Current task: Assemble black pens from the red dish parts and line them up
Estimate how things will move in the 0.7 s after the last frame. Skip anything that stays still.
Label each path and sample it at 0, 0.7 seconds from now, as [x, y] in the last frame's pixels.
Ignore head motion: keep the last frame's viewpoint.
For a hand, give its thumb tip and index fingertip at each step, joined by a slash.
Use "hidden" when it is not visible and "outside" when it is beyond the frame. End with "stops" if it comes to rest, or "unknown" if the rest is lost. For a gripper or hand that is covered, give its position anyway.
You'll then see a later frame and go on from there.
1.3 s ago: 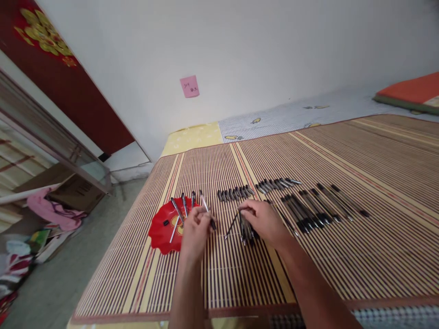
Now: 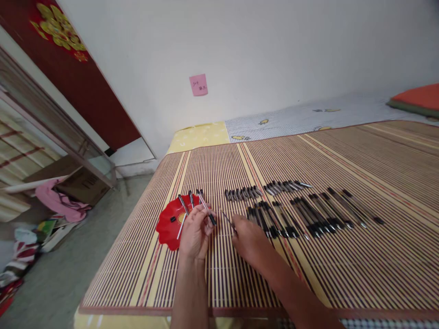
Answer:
clear pen barrel with black grip: [207, 209] [178, 210]
thin black ink refill: [230, 223] [220, 225]
left hand: [210, 208]/[208, 207] [182, 210]/[180, 209]

